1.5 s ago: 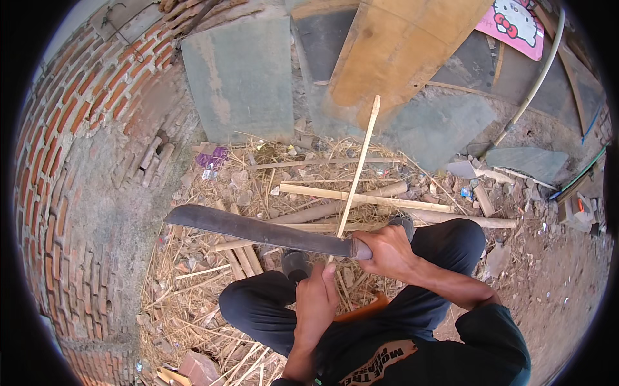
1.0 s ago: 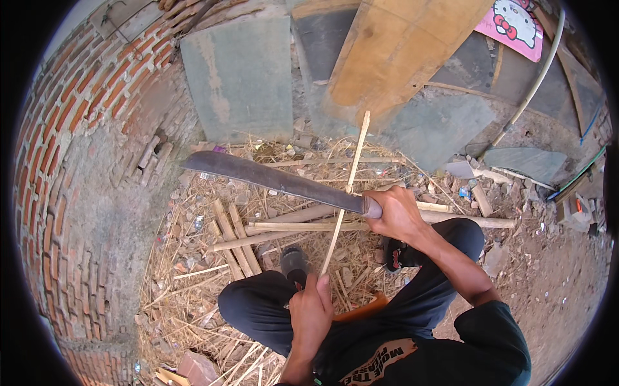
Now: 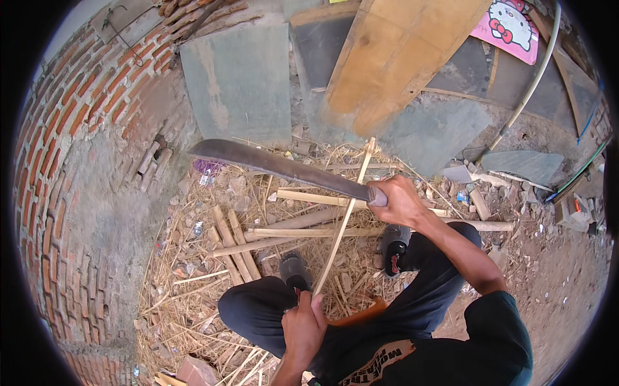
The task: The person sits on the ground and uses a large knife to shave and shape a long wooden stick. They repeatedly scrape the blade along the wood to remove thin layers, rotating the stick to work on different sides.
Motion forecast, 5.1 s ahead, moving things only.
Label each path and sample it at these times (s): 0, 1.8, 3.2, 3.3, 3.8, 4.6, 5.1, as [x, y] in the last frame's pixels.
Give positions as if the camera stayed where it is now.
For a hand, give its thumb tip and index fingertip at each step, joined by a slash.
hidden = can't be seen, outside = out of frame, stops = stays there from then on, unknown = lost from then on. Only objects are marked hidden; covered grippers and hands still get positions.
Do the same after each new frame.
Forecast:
large machete knife: [288, 169] [270, 197] [420, 172] [434, 187] hidden hidden hidden
narrow bamboo strip: [340, 234] [337, 218] [137, 247] [122, 239] [176, 172] [276, 168] [279, 167]
left hand: [314, 297]/[313, 306] [320, 289]/[321, 295] [145, 295]/[165, 307] [130, 271]/[152, 279] [148, 161]/[185, 153] [274, 163]/[285, 151] [285, 173]/[288, 151]
right hand: [376, 203]/[371, 196] [364, 233]/[355, 219] [440, 203]/[445, 204] [449, 222]/[452, 225] [431, 286]/[432, 291] stops

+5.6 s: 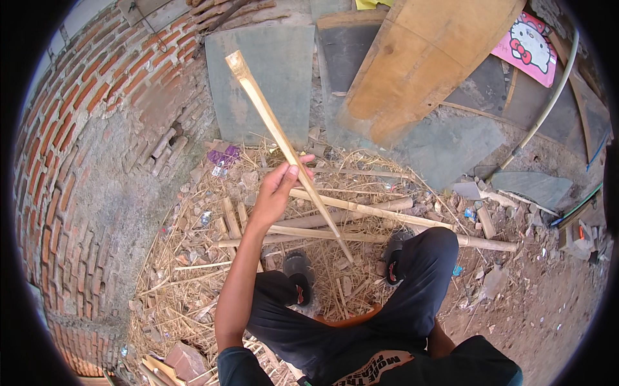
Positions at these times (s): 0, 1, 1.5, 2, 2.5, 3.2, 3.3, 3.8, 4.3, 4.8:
large machete knife: hidden [486, 206] [463, 117] [320, 174] [296, 200] [365, 121] [336, 136] [308, 178] [336, 158] [295, 196]
narrow bamboo strip: [295, 166] [252, 124] [276, 229] [305, 280] [316, 277] [312, 273] [313, 272] [322, 274] [321, 275] [323, 269]
left hand: [296, 167]/[310, 158] [245, 87]/[260, 107] [301, 212]/[286, 228] [318, 277]/[315, 293] [320, 277]/[321, 295] [307, 276]/[308, 299] [310, 276]/[313, 298] [322, 282]/[323, 288] [315, 291]/[317, 304] [318, 277]/[326, 292]
right hand: [429, 297]/[428, 305] [473, 244]/[463, 249] [462, 208]/[464, 204] [384, 216]/[400, 200] [372, 221]/[387, 203] [398, 193]/[403, 190] [390, 206]/[400, 195] [372, 218]/[388, 198] [386, 199]/[398, 189] [372, 229]/[387, 210]

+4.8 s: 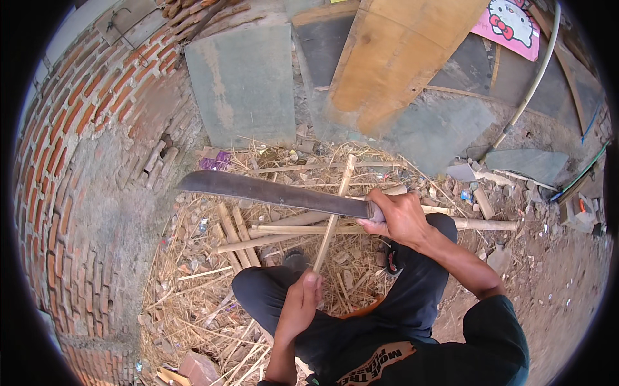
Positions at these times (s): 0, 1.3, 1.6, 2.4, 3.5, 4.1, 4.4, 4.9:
large machete knife: [280, 195] [400, 172] [410, 197] hidden [428, 250] [417, 267] stops
narrow bamboo strip: [318, 265] [161, 308] [181, 297] [199, 315] [208, 324] stops
left hand: [311, 273]/[321, 288] [160, 306]/[172, 313] [178, 289]/[183, 296] [202, 298]/[198, 299] [244, 245]/[240, 239] [295, 244]/[288, 232] [291, 244]/[284, 233] [290, 244]/[281, 233]
right hand: [360, 221]/[375, 200] [427, 181]/[434, 192] [433, 214]/[438, 219] [435, 269]/[440, 273] [423, 280]/[430, 277] [396, 221]/[399, 208] [379, 206]/[379, 196] [379, 213]/[379, 203]

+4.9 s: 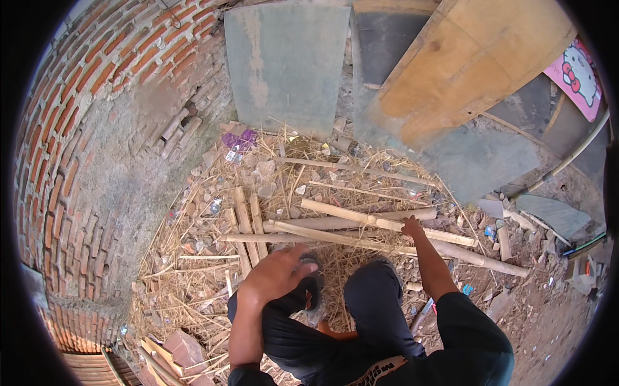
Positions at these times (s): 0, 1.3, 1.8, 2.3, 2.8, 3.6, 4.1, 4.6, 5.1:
large machete knife: [426, 311] [426, 311] [426, 311] [426, 311] [426, 311] [447, 300] [459, 309] [530, 245] [331, 256]
wide split bamboo slat: [389, 225] [282, 132] [241, 178] [225, 198] [236, 196] [274, 207] [257, 192] [266, 201] [264, 232]
left hand: [313, 268]/[304, 251] [269, 169]/[250, 146] [245, 173]/[251, 169] [227, 192]/[231, 185] [246, 204]/[239, 194] [251, 171]/[286, 154] [205, 115]/[250, 146] [196, 99]/[222, 49] [108, 77]/[186, 96]
right hand: [402, 230]/[404, 219] [327, 180]/[325, 171] [351, 220]/[338, 194] [438, 259]/[437, 243] [403, 309]/[404, 316] [407, 302]/[407, 312] [455, 302]/[448, 311] [489, 275]/[468, 270] [344, 277]/[337, 286]

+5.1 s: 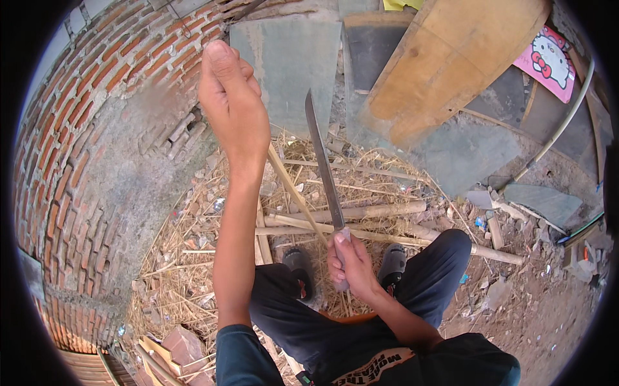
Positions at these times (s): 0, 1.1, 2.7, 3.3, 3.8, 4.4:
large machete knife: [327, 183] [299, 197] [289, 203] [285, 204] [309, 188] [294, 192]
wide split bamboo slat: [279, 169] [272, 171] [265, 180] [259, 179] [255, 179] [254, 177]
left hand: [209, 45]/[242, 70] [215, 73]/[249, 82] [216, 85]/[228, 109] [211, 94]/[222, 121] [201, 97]/[214, 120] [201, 99]/[213, 122]
right hand: [339, 235]/[333, 246] [332, 238]/[329, 258] [320, 242]/[320, 263] [311, 253]/[317, 255] [333, 228]/[329, 250] [318, 233]/[319, 252]

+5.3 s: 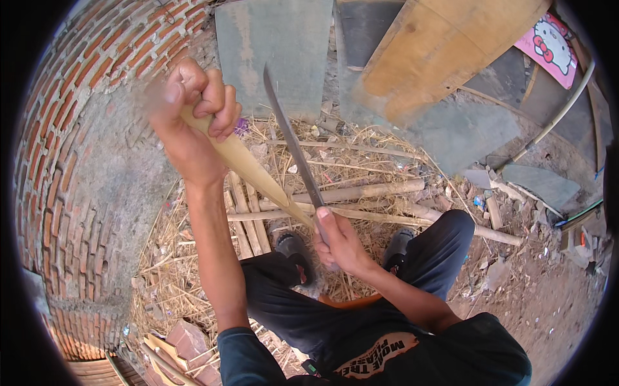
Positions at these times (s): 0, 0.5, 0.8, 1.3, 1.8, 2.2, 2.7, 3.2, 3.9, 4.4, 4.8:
large machete knife: [297, 159] [310, 133] [287, 187] [260, 165] [277, 178] [280, 188] [263, 168] [289, 195] [293, 203] [308, 216] [316, 229]
wide split bamboo slat: [246, 166] [239, 171] [241, 173] [241, 166] [247, 160] [245, 161] [245, 160] [234, 160] [235, 166] [239, 163] [233, 164]
left hand: [171, 80]/[191, 103] [162, 85]/[185, 109] [166, 89]/[184, 113] [170, 87]/[187, 113] [180, 75]/[196, 102] [179, 80]/[194, 107] [169, 80]/[186, 107] [159, 89]/[179, 110] [154, 92]/[177, 113] [157, 91]/[180, 112] [154, 92]/[175, 111]
right hand: [322, 209]/[320, 234] [327, 191]/[318, 220] [308, 221]/[310, 243] [291, 216]/[296, 238] [298, 220]/[300, 238] [302, 229]/[306, 241] [288, 221]/[294, 234] [308, 226]/[305, 240] [310, 238]/[316, 249] [317, 245]/[323, 251] [329, 253]/[337, 263]

